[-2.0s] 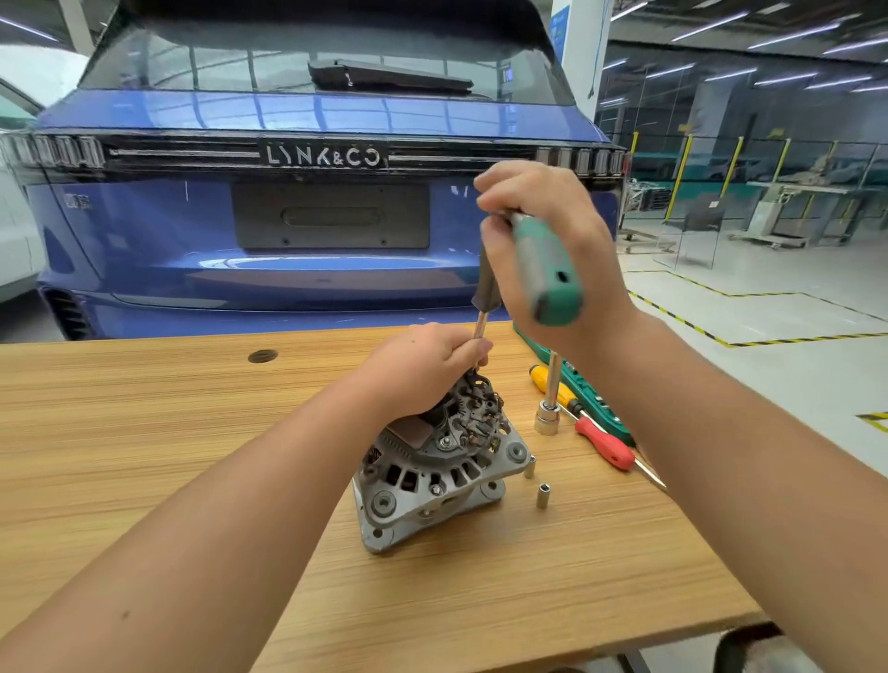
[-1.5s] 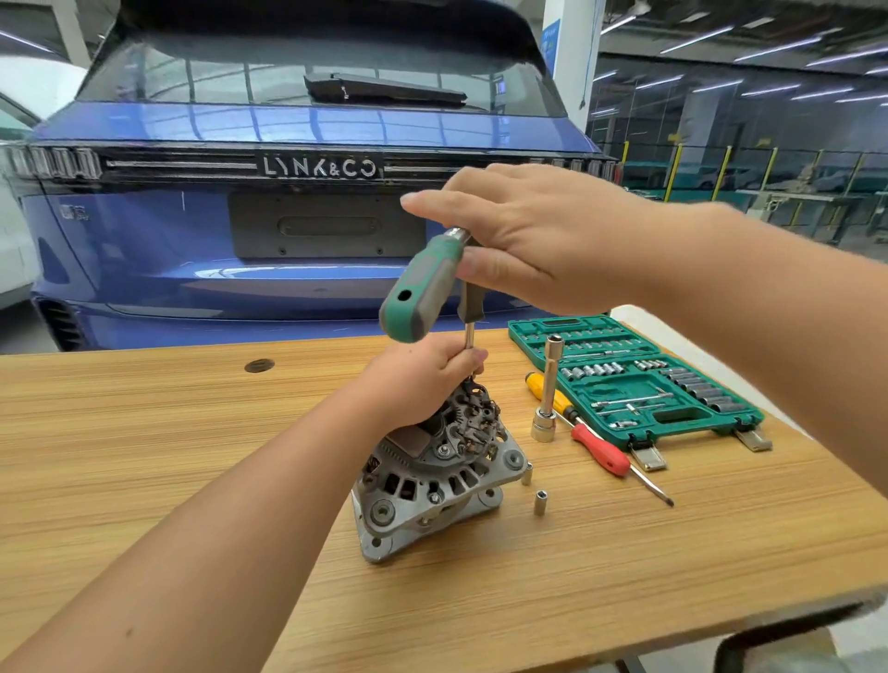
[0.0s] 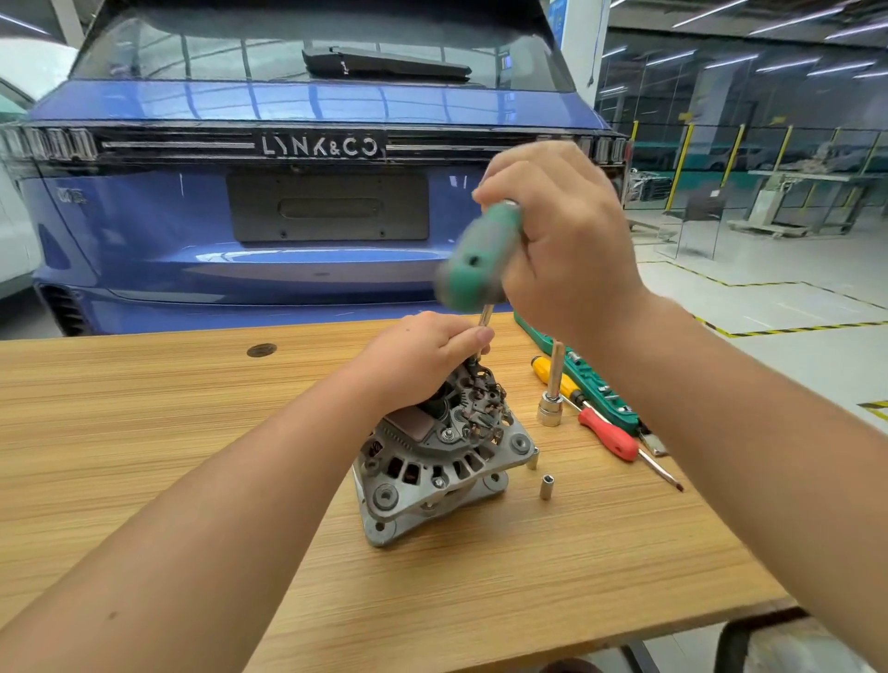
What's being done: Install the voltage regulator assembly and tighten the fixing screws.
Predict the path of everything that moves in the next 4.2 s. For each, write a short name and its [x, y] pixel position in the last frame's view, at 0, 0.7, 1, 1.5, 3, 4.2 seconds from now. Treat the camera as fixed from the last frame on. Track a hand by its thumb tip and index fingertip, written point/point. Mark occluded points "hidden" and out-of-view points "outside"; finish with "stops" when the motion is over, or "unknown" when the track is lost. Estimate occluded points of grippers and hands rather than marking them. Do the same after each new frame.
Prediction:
green-handled ratchet wrench: [487, 243] [503, 138] [622, 189] [468, 239] [461, 251] [516, 268]
right hand: [503, 199]/[489, 187] [497, 136]/[483, 152] [511, 186]/[555, 196] [483, 195]/[486, 174] [481, 202]/[472, 150] [495, 215]/[487, 222]

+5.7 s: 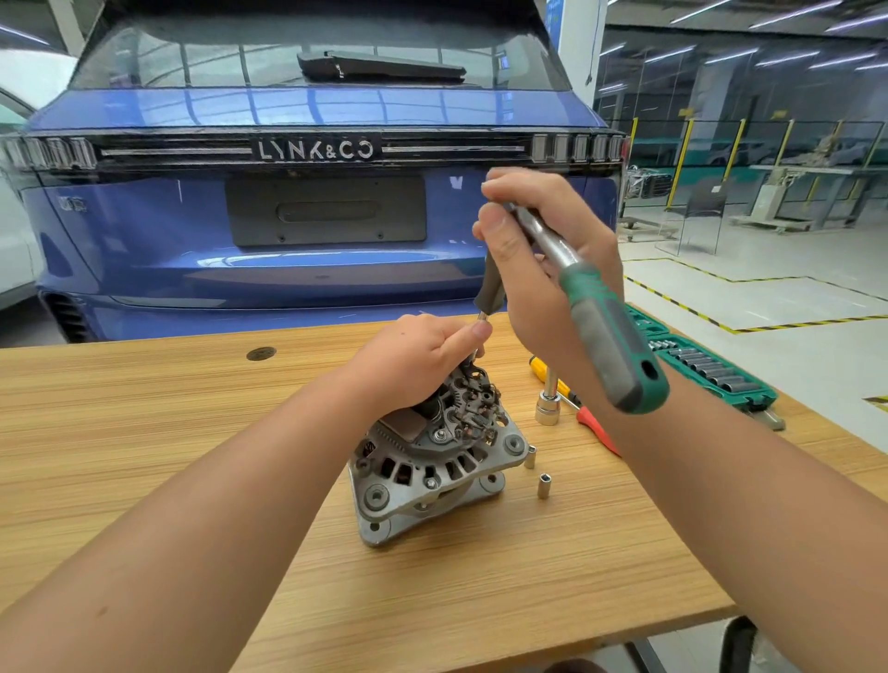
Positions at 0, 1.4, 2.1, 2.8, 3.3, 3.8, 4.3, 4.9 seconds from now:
silver alternator: [433, 451] [416, 487] stops
green-handled ratchet wrench: [580, 291] [552, 438] [611, 478] [662, 482] [589, 447] hidden hidden [622, 504]
black-handled socket driver: [487, 303] [361, 439] [404, 471] [536, 426] [536, 442] [565, 463] [619, 453] [630, 417]
short chrome socket: hidden hidden hidden hidden [502, 568] [528, 578] hidden hidden
left hand: [484, 319]/[478, 358] [412, 405]/[406, 451] [451, 427]/[455, 425] [538, 390]/[538, 433] [536, 413]/[546, 437] [563, 417]/[577, 455] [578, 452]/[564, 496] [585, 506]/[557, 538]
right hand: [490, 214]/[482, 194] [468, 333]/[404, 312] [501, 348]/[455, 340] [606, 415]/[584, 400] [593, 448]/[591, 443] [538, 361]/[525, 384] [638, 342]/[618, 365] [611, 357]/[605, 357]

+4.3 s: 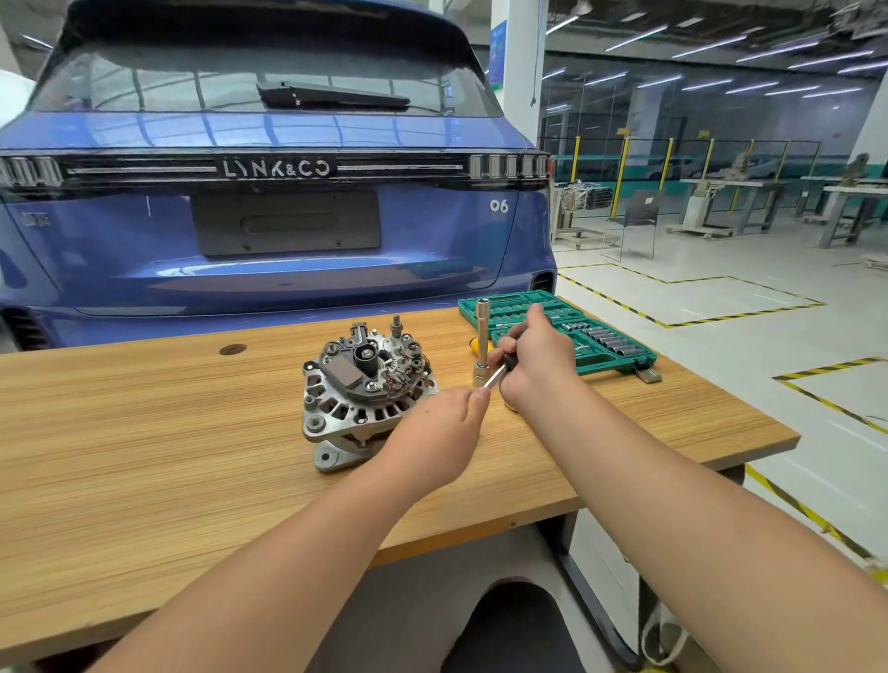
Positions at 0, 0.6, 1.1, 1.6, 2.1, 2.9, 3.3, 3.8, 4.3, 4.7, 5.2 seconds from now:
silver alternator: [364, 393] [364, 393] [364, 393] [364, 393] [356, 387] [281, 391] [274, 384] [264, 392] [273, 394] stops
black-handled socket driver: [501, 370] [518, 356] [521, 430] [507, 432] [489, 427] [455, 417] stops
left hand: [482, 380]/[478, 417] [495, 427]/[477, 453] [506, 457]/[497, 459] [512, 464]/[495, 441] [357, 398]/[358, 391] [233, 367]/[270, 380] [245, 372]/[280, 375] [225, 381]/[281, 386] [205, 380]/[262, 377] stops
right hand: [529, 308]/[514, 324] [516, 323]/[511, 323] [489, 391]/[500, 392] [478, 390]/[501, 396] [391, 338]/[395, 357] [330, 328]/[344, 353] [330, 333]/[341, 353] [348, 350]/[338, 358] [367, 357]/[348, 370] [359, 361]/[350, 361] [357, 360]/[361, 366]

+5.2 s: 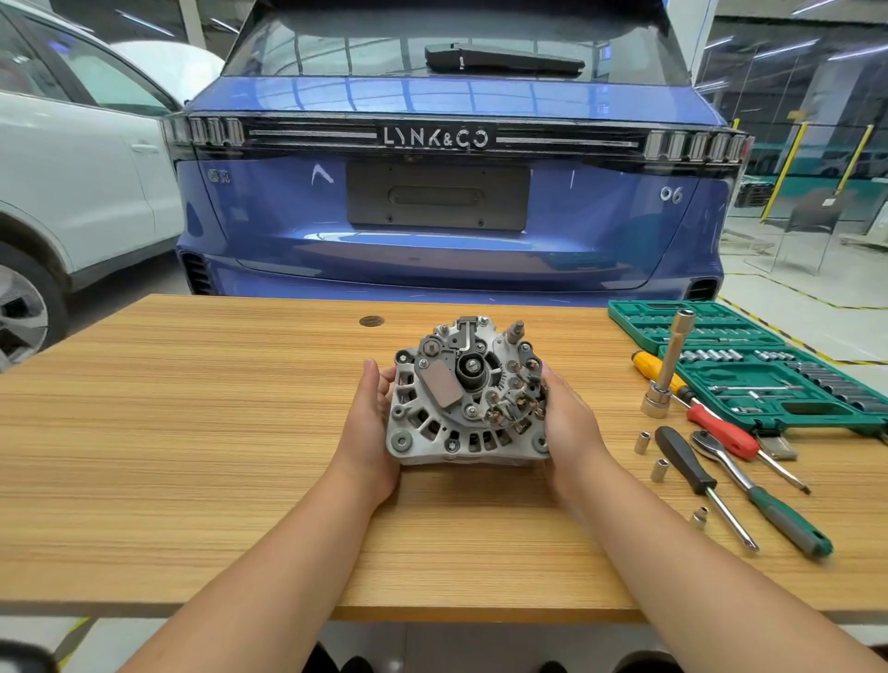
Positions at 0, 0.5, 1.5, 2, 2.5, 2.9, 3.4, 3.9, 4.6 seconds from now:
silver alternator: [468, 394] [466, 391] [464, 404] [466, 401] [465, 394] [470, 388] [492, 393] [501, 394] [486, 393]
left hand: [379, 360]/[421, 366] [386, 358]/[427, 365] [402, 381]/[425, 376] [404, 366]/[434, 378] [407, 355]/[433, 365] [413, 345]/[440, 362] [446, 338]/[473, 360] [454, 335]/[460, 347] [406, 345]/[428, 361]
right hand: [535, 365]/[521, 367] [526, 358]/[513, 364] [538, 392]/[503, 406] [530, 360]/[508, 391] [549, 340]/[540, 308] [525, 349]/[511, 320] [562, 361]/[542, 338] [559, 369]/[550, 358] [495, 338]/[518, 350]

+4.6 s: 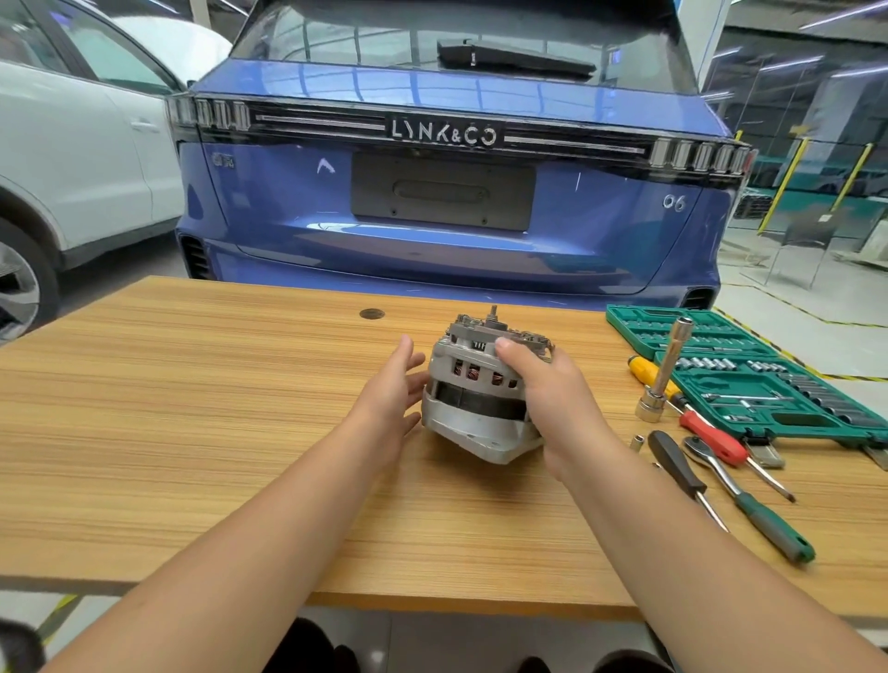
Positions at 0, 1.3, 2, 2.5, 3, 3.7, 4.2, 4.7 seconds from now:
silver alternator: [484, 390] [470, 387] [490, 380] [481, 381] [472, 382] [459, 395] [495, 378] [495, 378]
left hand: [408, 339]/[429, 356] [412, 381]/[421, 355] [436, 397]/[437, 358] [409, 362]/[430, 369] [373, 353]/[402, 363] [371, 369]/[402, 415] [417, 370]/[426, 391] [430, 392]/[421, 377]
right hand: [498, 337]/[519, 349] [513, 331]/[554, 319] [545, 342]/[517, 358] [513, 330]/[556, 337] [520, 341]/[525, 332] [503, 325]/[507, 325] [545, 323]/[521, 339] [542, 318]/[521, 344]

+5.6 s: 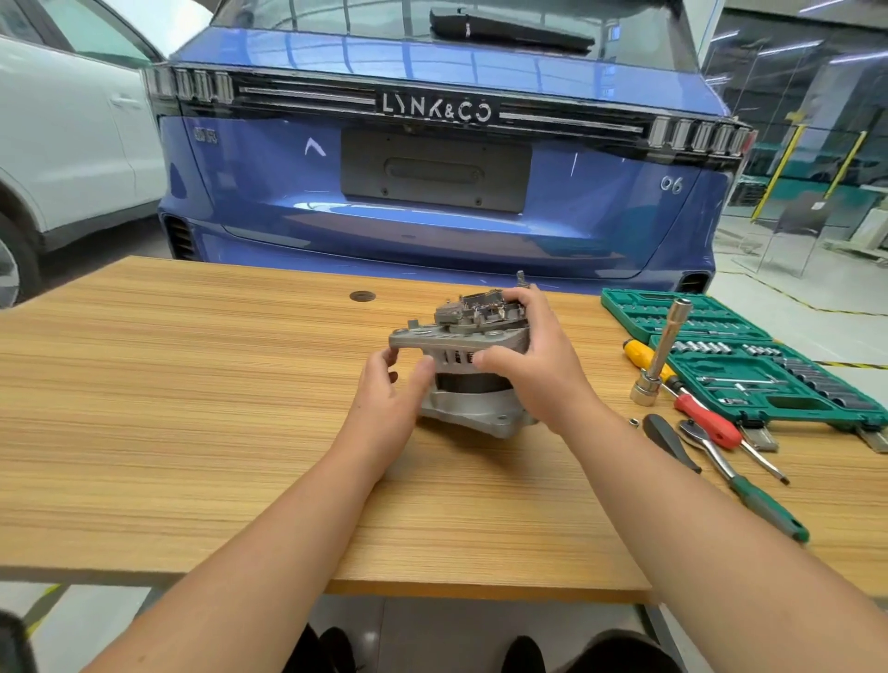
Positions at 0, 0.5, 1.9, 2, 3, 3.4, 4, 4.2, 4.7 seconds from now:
silver alternator: [469, 365] [494, 357] [464, 356] [463, 357] [438, 348] [437, 346] [446, 352] [448, 364] [440, 394]
left hand: [433, 356]/[397, 339] [429, 306]/[446, 294] [438, 278]/[441, 287] [447, 283]/[449, 291] [434, 305]/[429, 280] [416, 295]/[421, 288] [412, 322]/[400, 296] [406, 344]/[397, 298] [367, 334]/[404, 357]
right hand: [472, 356]/[494, 296] [527, 338]/[527, 296] [473, 274]/[488, 327] [472, 273]/[490, 328] [498, 315]/[460, 322] [521, 325]/[478, 332] [516, 304]/[463, 326] [473, 279]/[441, 317] [461, 333]/[462, 338]

